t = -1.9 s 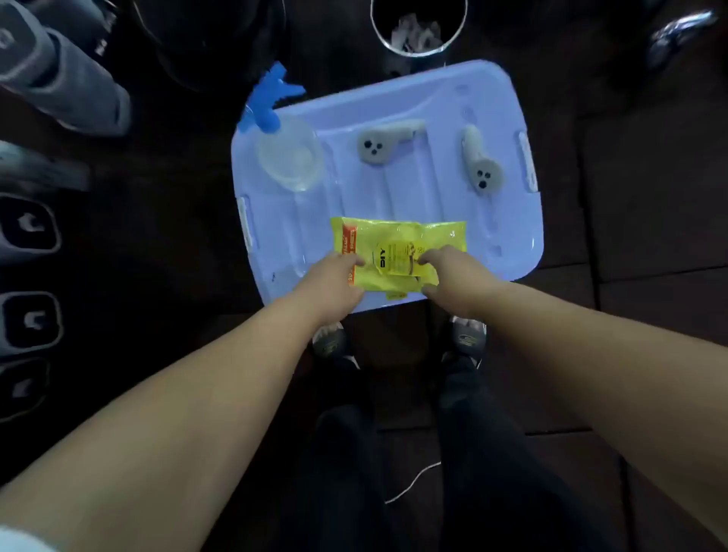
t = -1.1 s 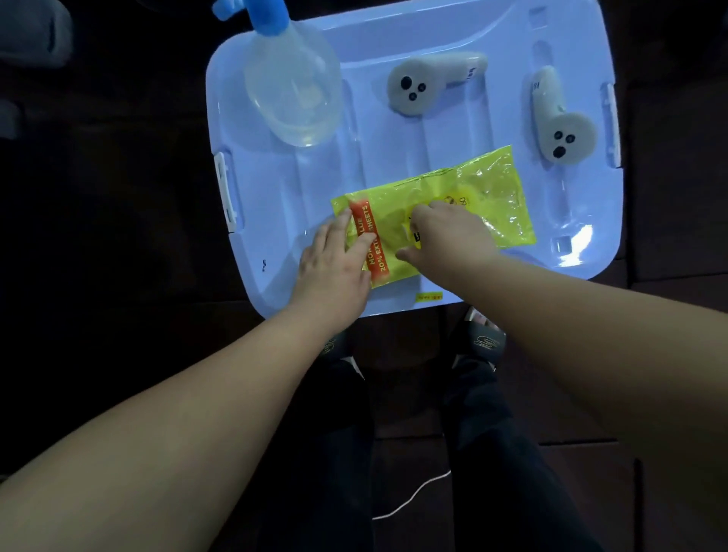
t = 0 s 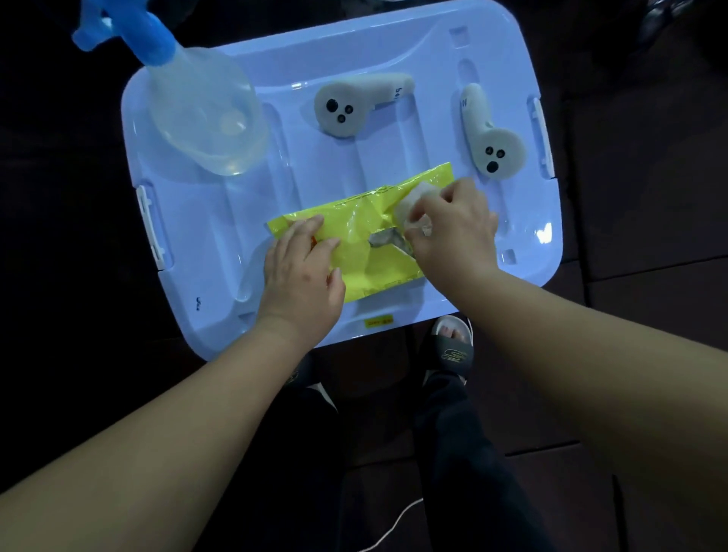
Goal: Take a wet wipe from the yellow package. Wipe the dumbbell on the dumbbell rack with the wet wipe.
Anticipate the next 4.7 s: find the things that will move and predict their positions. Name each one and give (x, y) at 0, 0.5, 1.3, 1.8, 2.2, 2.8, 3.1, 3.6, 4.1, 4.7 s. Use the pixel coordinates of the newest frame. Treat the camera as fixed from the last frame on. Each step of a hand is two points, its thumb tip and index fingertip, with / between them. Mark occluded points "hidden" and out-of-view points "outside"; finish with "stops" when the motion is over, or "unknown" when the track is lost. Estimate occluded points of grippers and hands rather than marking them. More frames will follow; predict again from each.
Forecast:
white wet wipe: hidden (377, 237) (417, 257) hidden hidden hidden hidden hidden hidden outside
left hand: (332, 273)/(331, 247) (330, 265)/(333, 241) (259, 298)/(250, 220) unknown
right hand: (410, 227)/(414, 220) (386, 231)/(391, 230) (470, 142)/(457, 130) unknown

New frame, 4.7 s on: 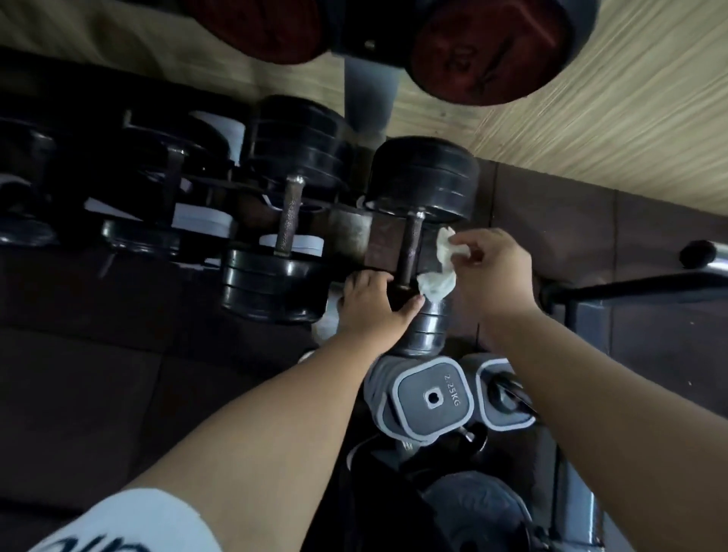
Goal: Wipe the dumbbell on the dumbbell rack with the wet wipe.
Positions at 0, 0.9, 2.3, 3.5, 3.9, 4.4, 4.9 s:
white wet wipe: (441, 269) (405, 250) (402, 250) (406, 266) (416, 247) (420, 240) (411, 240)
right hand: (465, 257)/(452, 241) (411, 258)/(403, 258) (405, 250)/(402, 237) (414, 262)/(407, 251) (420, 241)/(421, 244) (428, 237)/(426, 237) (411, 243)/(413, 235)

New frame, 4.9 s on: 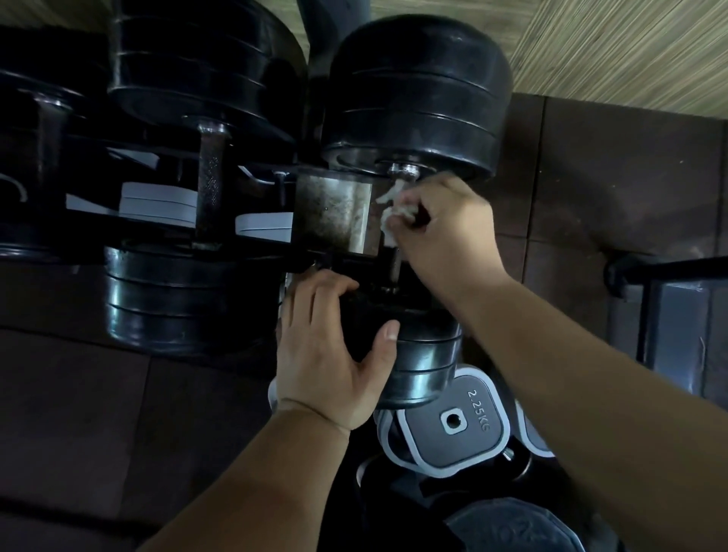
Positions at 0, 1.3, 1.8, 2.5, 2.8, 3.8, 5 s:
white wet wipe: (395, 212) (387, 223) (396, 256) (347, 235) (237, 208) (197, 210) (189, 222)
left hand: (387, 317)/(352, 286) (388, 317)/(354, 286) (389, 318)/(355, 285) (383, 316)/(353, 287) (253, 296)/(243, 262) (187, 263)/(148, 233) (183, 262)/(150, 237)
right hand: (396, 216)/(398, 204) (395, 237)/(392, 224) (400, 264)/(405, 254) (352, 226)/(356, 222) (247, 205)/(245, 193) (204, 209)/(196, 198) (197, 217)/(186, 209)

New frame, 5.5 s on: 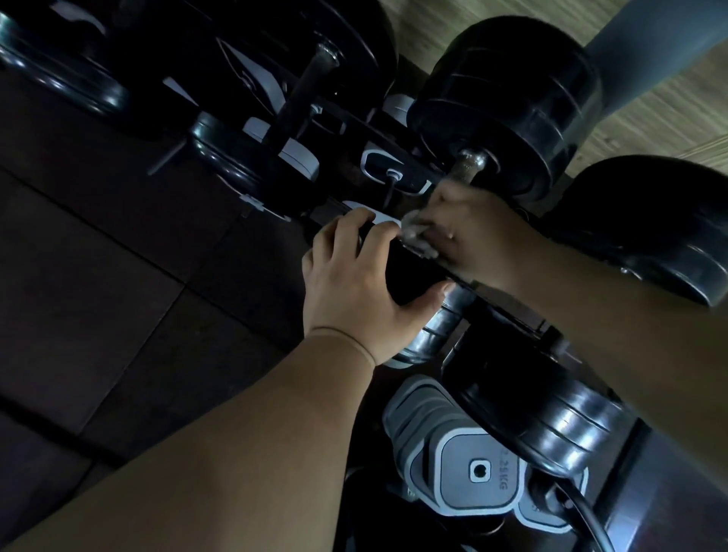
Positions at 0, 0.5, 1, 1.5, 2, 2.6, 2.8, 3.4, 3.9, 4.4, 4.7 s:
white wet wipe: (416, 233) (441, 196) (450, 187) (443, 187) (443, 205) (432, 228) (495, 267) outside (236, 369) (217, 123) (270, 92)
left hand: (449, 280)/(397, 232) (447, 282)/(396, 232) (446, 281)/(395, 231) (443, 282)/(392, 234) (439, 279)/(389, 235) (440, 286)/(391, 239) (449, 285)/(385, 225) outside/(309, 492) outside (37, 40)/(77, 61) (143, 55)/(151, 55)
right hand: (425, 233)/(409, 226) (453, 189)/(450, 183) (458, 180)/(464, 177) (448, 188)/(461, 190) (439, 215)/(450, 212) (446, 232)/(444, 230) (510, 270)/(513, 273) outside (285, 398)/(313, 386) (247, 135)/(251, 139) (280, 100)/(286, 109)

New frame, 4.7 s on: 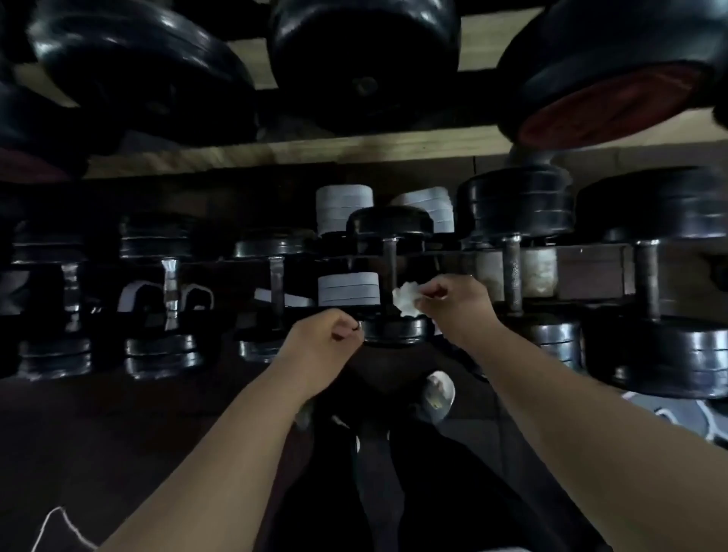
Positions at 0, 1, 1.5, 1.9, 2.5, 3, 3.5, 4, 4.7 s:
white wet wipe: (408, 298) (387, 282) (383, 284) (385, 297) (385, 263) (388, 265) (379, 263) (335, 278) (273, 281)
left hand: (363, 332)/(361, 327) (383, 326)/(374, 316) (387, 330)/(375, 314) (383, 327)/(375, 315) (381, 327)/(371, 311) (383, 327)/(373, 311) (382, 326)/(371, 311) (364, 318)/(353, 302) (261, 331)/(262, 326)
right hand: (418, 300)/(420, 300) (389, 275)/(389, 275) (387, 278)/(389, 277) (385, 295)/(390, 293) (392, 257)/(391, 254) (391, 265)/(396, 256) (382, 261)/(380, 260) (341, 276)/(342, 271) (277, 285)/(280, 282)

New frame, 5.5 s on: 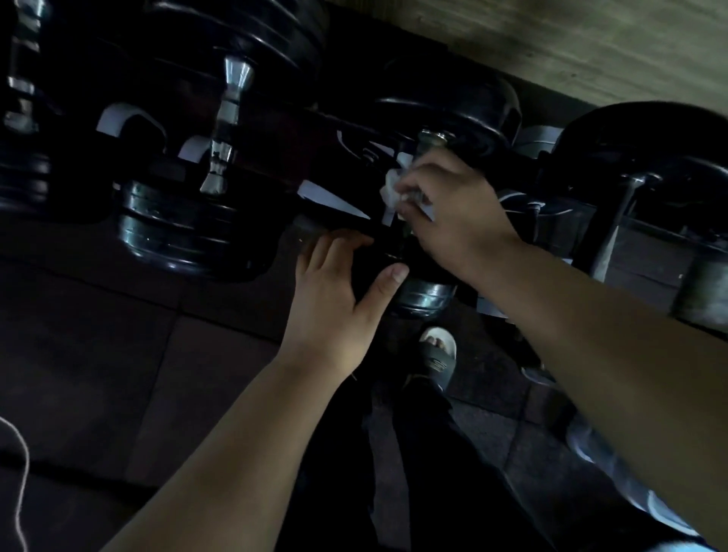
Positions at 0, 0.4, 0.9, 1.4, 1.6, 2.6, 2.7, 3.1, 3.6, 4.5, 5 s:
white wet wipe: (395, 189) (410, 178) (433, 174) (438, 203) (471, 165) (46, 129) (60, 138) (196, 112) (217, 101) (203, 111) (200, 97)
left hand: (400, 264)/(370, 240) (397, 262)/(373, 240) (401, 264)/(371, 235) (369, 251)/(342, 220) (315, 228)/(253, 164) outside outside (112, 174)/(122, 141) (149, 184)/(158, 175) (154, 189)/(155, 175) (145, 185)/(149, 170)
right hand: (403, 202)/(402, 189) (418, 196)/(415, 174) (432, 174)/(432, 166) (445, 201)/(447, 192) (476, 171)/(480, 152) (39, 117)/(47, 108) (45, 125)/(65, 114) (198, 111)/(211, 102) (213, 104)/(219, 98) (208, 121)/(204, 109) (208, 104)/(200, 110)

